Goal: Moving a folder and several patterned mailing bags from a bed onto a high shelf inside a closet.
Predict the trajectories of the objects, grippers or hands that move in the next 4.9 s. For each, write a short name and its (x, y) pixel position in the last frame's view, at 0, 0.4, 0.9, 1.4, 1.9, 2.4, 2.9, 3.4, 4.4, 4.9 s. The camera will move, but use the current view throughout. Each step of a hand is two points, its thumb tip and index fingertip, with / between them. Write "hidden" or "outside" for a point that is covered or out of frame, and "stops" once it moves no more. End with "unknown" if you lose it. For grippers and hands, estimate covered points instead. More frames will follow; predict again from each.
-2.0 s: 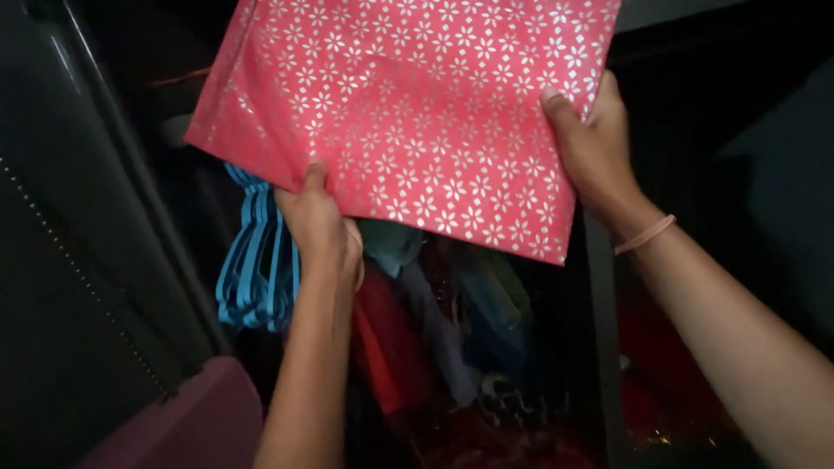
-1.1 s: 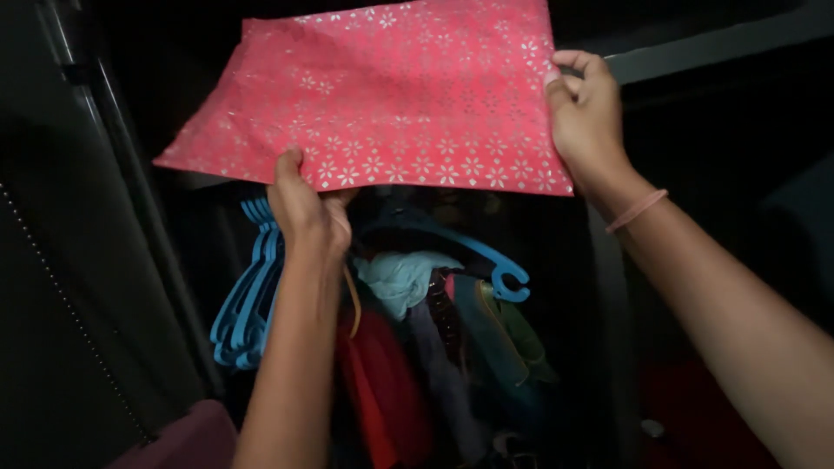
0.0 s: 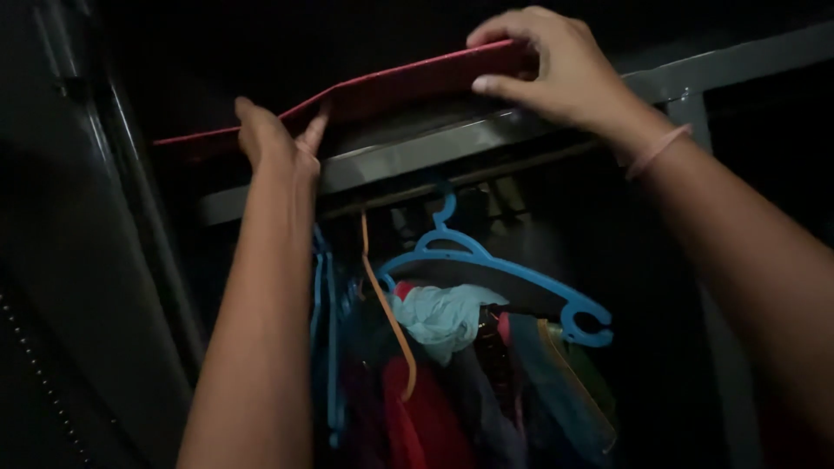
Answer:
left hand: (238, 103)/(256, 101) (243, 109)/(190, 150) (310, 118)/(274, 103) (325, 123)/(308, 103) (329, 128)/(303, 114) (337, 133)/(308, 92) (336, 140)/(315, 106) (336, 143)/(306, 105) (306, 102)/(304, 88) (284, 115)/(297, 94)
right hand: (483, 88)/(478, 44) (499, 64)/(471, 47) (503, 60)/(475, 50) (479, 69)/(495, 42) (466, 85)/(476, 74) (456, 75)/(513, 35) (449, 94)/(488, 50) (453, 90)/(483, 39) (469, 67)/(471, 58) (466, 63)/(467, 57)

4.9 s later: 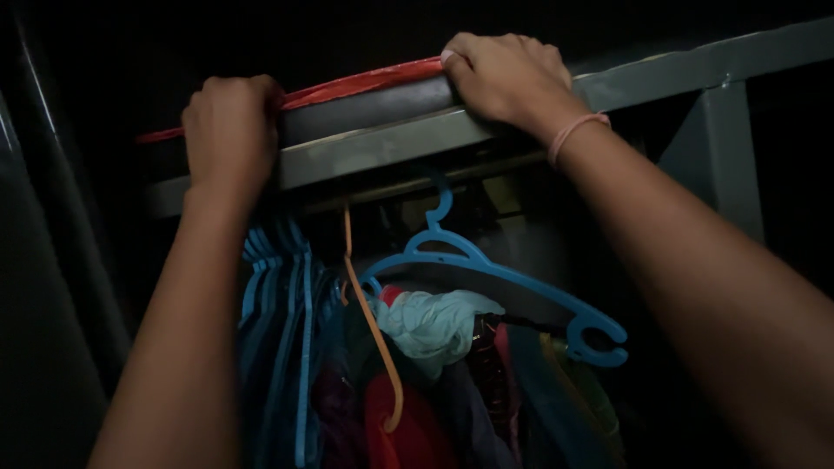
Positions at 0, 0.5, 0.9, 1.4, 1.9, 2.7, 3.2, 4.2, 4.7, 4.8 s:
pink bag with silver flower pattern: (326, 90) (319, 90) (321, 106) (319, 110) (307, 125) hidden hidden hidden hidden hidden
left hand: (253, 113)/(267, 92) (313, 118)/(293, 86) (315, 138)/(293, 107) (338, 146)/(300, 107) (439, 175)/(413, 136) (533, 248)/(534, 174) unknown
right hand: (451, 59)/(451, 54) (435, 65)/(479, 46) (440, 76)/(493, 55) (438, 107)/(467, 49) (440, 166)/(442, 125) (551, 256)/(537, 175) unknown

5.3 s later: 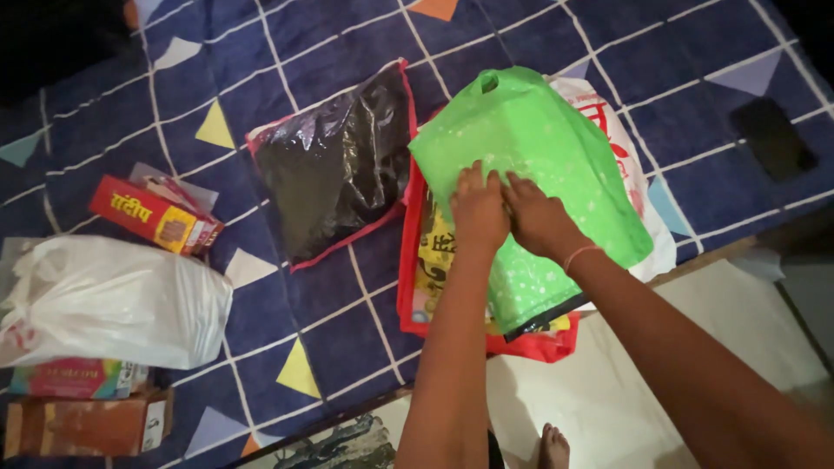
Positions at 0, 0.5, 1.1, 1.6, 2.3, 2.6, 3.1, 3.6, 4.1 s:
green patterned plastic bag: (532, 202) (542, 192) (532, 190) (530, 191) (549, 163) (546, 164) (552, 144) (555, 140) (528, 125)
left hand: (499, 206)/(495, 169) (486, 182)/(436, 148) (451, 146)/(444, 140) (471, 143)/(467, 137) (491, 127)/(476, 134) (491, 130)/(483, 135) (453, 125)/(425, 125) (434, 142)/(443, 148) (415, 146)/(426, 145)
right hand: (507, 213)/(500, 181) (484, 227)/(490, 176) (482, 206)/(484, 163) (497, 149)/(505, 105) (530, 146)/(512, 118) (521, 148)/(515, 137) (516, 159)/(527, 121) (598, 77)/(677, 0) (601, 41)/(594, 33)

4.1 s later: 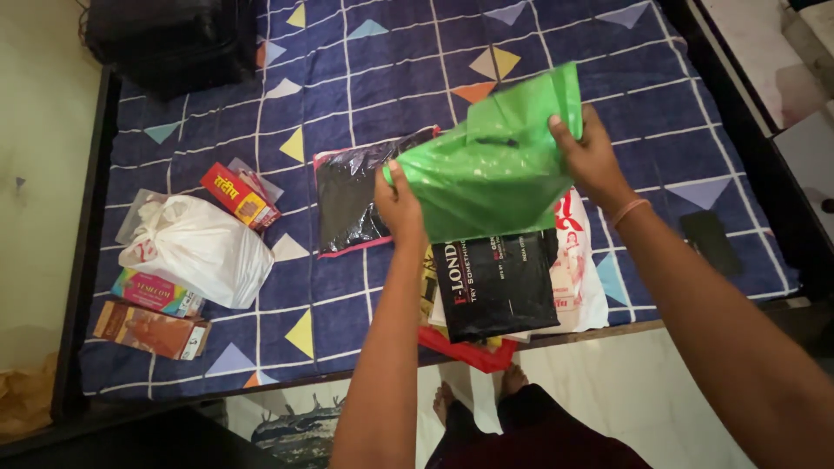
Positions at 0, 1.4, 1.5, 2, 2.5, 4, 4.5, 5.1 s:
green patterned plastic bag: (485, 169) (490, 174) (488, 176) (491, 188) (505, 200) (484, 192) (497, 183) (496, 174)
left hand: (391, 162)/(403, 166) (408, 183)/(394, 158) (400, 186)/(393, 164) (389, 195)/(392, 190) (511, 230)/(483, 169) (500, 195)/(491, 183) (488, 167)/(474, 146) (487, 142)/(475, 136)
right hand: (553, 119)/(553, 113) (566, 130)/(570, 125) (569, 125)/(576, 126) (587, 128)/(594, 140) (584, 131)/(594, 140) (531, 116)/(536, 128) (520, 171)/(525, 161) (522, 141)/(515, 136)

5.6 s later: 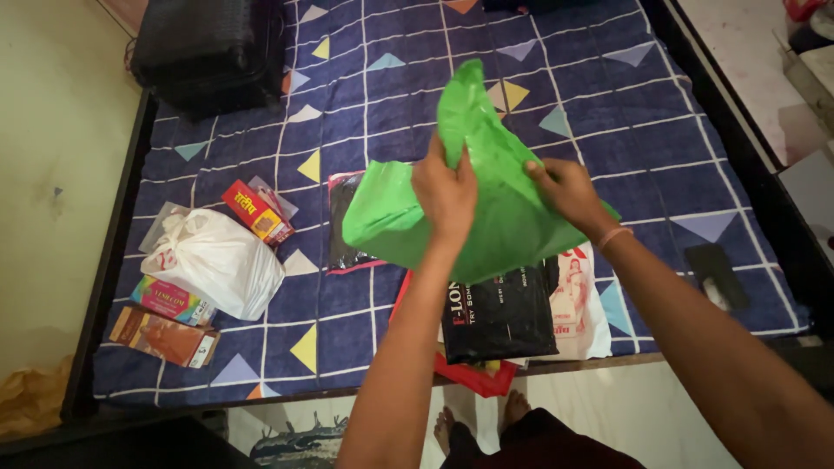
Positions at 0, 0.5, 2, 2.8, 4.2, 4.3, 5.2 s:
green patterned plastic bag: (489, 202) (488, 202) (473, 209) (462, 210) (486, 193) (486, 193) (477, 201)
left hand: (466, 145)/(453, 129) (451, 130)/(431, 105) (469, 111)/(444, 111) (397, 63)/(373, 82) (431, 188)/(420, 181) (432, 181)/(421, 175) (395, 182)/(397, 187)
right hand: (528, 165)/(540, 188) (549, 157)/(562, 173) (474, 189)/(478, 164) (473, 205)/(470, 188) (530, 176)/(529, 171) (531, 174)/(529, 167) (545, 152)/(559, 136)

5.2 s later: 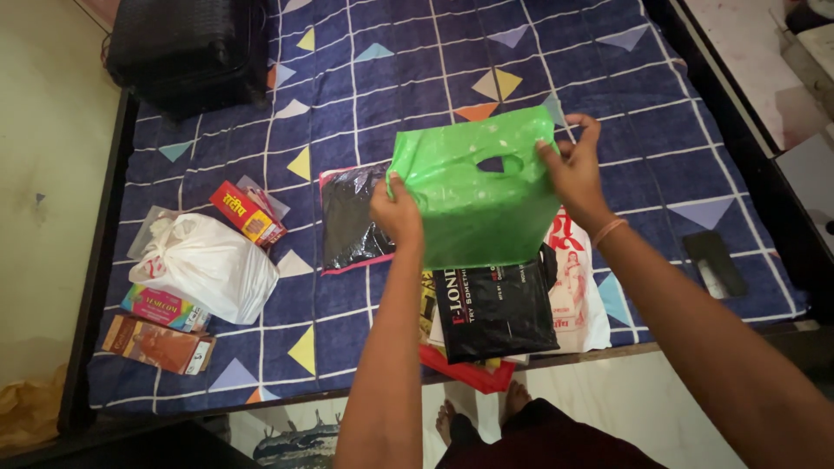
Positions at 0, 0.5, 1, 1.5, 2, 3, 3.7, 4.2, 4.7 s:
green patterned plastic bag: (477, 193) (472, 206) (473, 218) (481, 215) (486, 188) (416, 179) (256, 345) outside outside
left hand: (393, 175)/(395, 179) (394, 187)/(396, 189) (405, 202)/(396, 188) (433, 208)/(410, 196) (425, 183)/(415, 177) (262, 167)/(266, 158) outside/(45, 403) outside unknown
right hand: (546, 140)/(560, 124) (521, 167)/(522, 162) (530, 213)/(529, 191) (532, 210)/(532, 189) (532, 148)/(534, 132) (473, 113)/(469, 108) (241, 215)/(256, 217) outside/(89, 457) unknown

